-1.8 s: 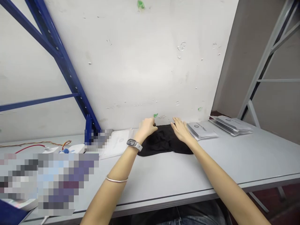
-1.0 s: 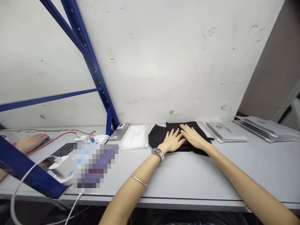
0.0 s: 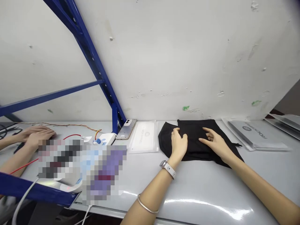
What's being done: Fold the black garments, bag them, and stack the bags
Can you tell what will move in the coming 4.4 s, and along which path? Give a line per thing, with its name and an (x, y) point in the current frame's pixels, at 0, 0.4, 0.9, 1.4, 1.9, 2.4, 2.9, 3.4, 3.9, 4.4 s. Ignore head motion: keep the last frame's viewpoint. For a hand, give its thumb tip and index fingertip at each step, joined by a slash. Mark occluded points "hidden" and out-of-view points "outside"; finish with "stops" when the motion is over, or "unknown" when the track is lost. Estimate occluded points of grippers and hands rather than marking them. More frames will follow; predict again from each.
frosted zip bag with logo: (144, 136) (144, 136) (144, 136) (144, 136) (144, 136) (143, 133) (165, 133) (167, 135) (170, 134) (178, 135)
left hand: (184, 135)/(181, 129) (187, 136)/(184, 129) (191, 130)/(188, 128) (189, 132)/(184, 129) (194, 133)/(185, 124) (155, 135)/(154, 136) (172, 133)/(174, 135) (178, 135)/(182, 137) (182, 133)/(185, 129) (190, 136)/(194, 130)
right hand: (199, 137)/(202, 128) (199, 135)/(201, 125) (199, 132)/(199, 122) (197, 136)/(201, 125) (200, 134)/(200, 123) (186, 160)/(182, 134) (186, 149)/(184, 132) (187, 143)/(183, 129) (190, 148)/(178, 137) (187, 145)/(180, 134)

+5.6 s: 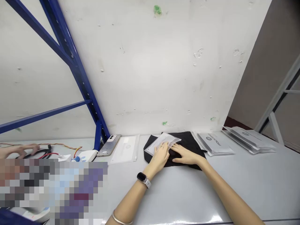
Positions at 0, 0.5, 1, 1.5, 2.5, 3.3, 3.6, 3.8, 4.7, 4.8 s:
small folded black garment: (172, 151) (169, 148) (169, 145) (170, 146) hidden hidden hidden hidden hidden hidden
frosted zip bag with logo: (162, 144) (161, 142) (167, 142) (169, 143) (166, 143) (164, 149) (165, 151) (164, 151) (214, 138) (215, 139)
left hand: (168, 151)/(170, 143) (166, 149)/(171, 143) (165, 156)/(167, 151) (161, 154)/(162, 157) (151, 153)/(151, 156) (165, 146)/(164, 140) (165, 148)/(163, 142) (161, 147)/(159, 142) (161, 150)/(157, 143) (161, 150)/(157, 143)
right hand: (172, 160)/(166, 146) (166, 154)/(161, 149) (165, 149)/(162, 141) (173, 151)/(169, 145) (182, 148)/(182, 151) (166, 146)/(163, 139) (165, 149)/(162, 142) (166, 147)/(167, 140) (222, 139)/(226, 140) (223, 140)/(226, 140)

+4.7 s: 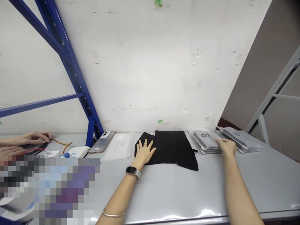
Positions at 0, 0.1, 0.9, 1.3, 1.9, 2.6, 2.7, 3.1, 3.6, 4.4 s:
black garment with tag: (167, 148) (167, 148) (165, 145) (167, 143) (166, 151) (163, 165) (164, 165) (156, 165) (156, 148) (156, 147)
left hand: (156, 148)/(152, 141) (156, 148)/(152, 141) (140, 155)/(146, 154) (142, 149)/(142, 151) (140, 141)/(140, 139) (157, 158)/(160, 160) (156, 157)/(160, 156) (150, 158)/(155, 153) (146, 139)/(147, 134) unknown
right hand: (215, 139)/(218, 140) (216, 140)/(218, 140) (179, 156)/(174, 153) (191, 149)/(191, 150) (186, 134)/(183, 133) (178, 151)/(164, 145) (179, 155)/(163, 147) (166, 177)/(150, 169) (168, 141)/(168, 134) (165, 155)/(161, 152)

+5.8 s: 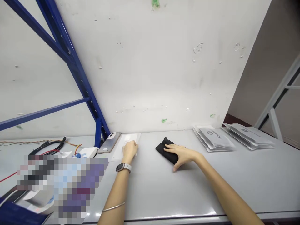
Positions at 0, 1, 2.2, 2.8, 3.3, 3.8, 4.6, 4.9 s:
black garment with tag: (168, 151) (167, 143) (172, 141) (172, 145) (169, 148) (167, 145) (167, 143) (167, 142)
frosted zip bag with logo: (127, 145) (147, 150) (154, 147) (156, 146) (157, 145) (158, 143) (166, 140) (165, 141)
left hand: (136, 145)/(138, 148) (158, 147)/(159, 150) (165, 146)/(169, 143) (167, 146)/(172, 144) (165, 144)/(170, 144) (164, 144)/(168, 138) (160, 152)/(162, 149) (152, 150)/(156, 150)
right hand: (173, 171)/(163, 149) (163, 150)/(161, 142) (166, 152)/(161, 142) (164, 153)/(159, 143) (162, 156)/(157, 148) (158, 146)/(155, 143) unknown

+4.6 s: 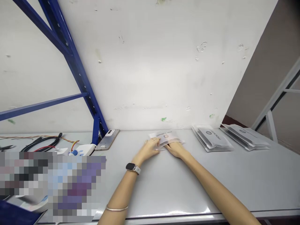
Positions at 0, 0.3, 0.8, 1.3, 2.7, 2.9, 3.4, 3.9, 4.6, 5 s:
frosted zip bag with logo: (166, 139) (165, 139) (168, 138) (162, 139) (164, 148) (166, 150) (183, 145) (197, 141) (213, 137) (213, 137)
left hand: (159, 151)/(161, 147) (151, 148)/(155, 148) (156, 149)/(154, 152) (148, 147)/(148, 150) (161, 145)/(160, 138) (151, 144)/(149, 138) (150, 142)/(148, 138) (152, 144)/(148, 138) stops

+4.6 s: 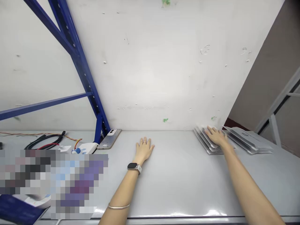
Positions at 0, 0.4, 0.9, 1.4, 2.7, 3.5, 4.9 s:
frosted zip bag with logo: (215, 138) (215, 138) (215, 139) (215, 138) (160, 141) (155, 141) (167, 141)
left hand: (154, 145)/(150, 139) (154, 145)/(150, 139) (154, 145)/(150, 139) (154, 145)/(150, 139) (147, 146)/(156, 138) (165, 147)/(166, 150) (167, 151)/(167, 153)
right hand: (206, 130)/(209, 126) (204, 135)/(207, 131) (204, 135)/(208, 130) (205, 138)/(207, 137) (177, 148)/(175, 149) (171, 147)/(172, 150) (173, 148)/(171, 143)

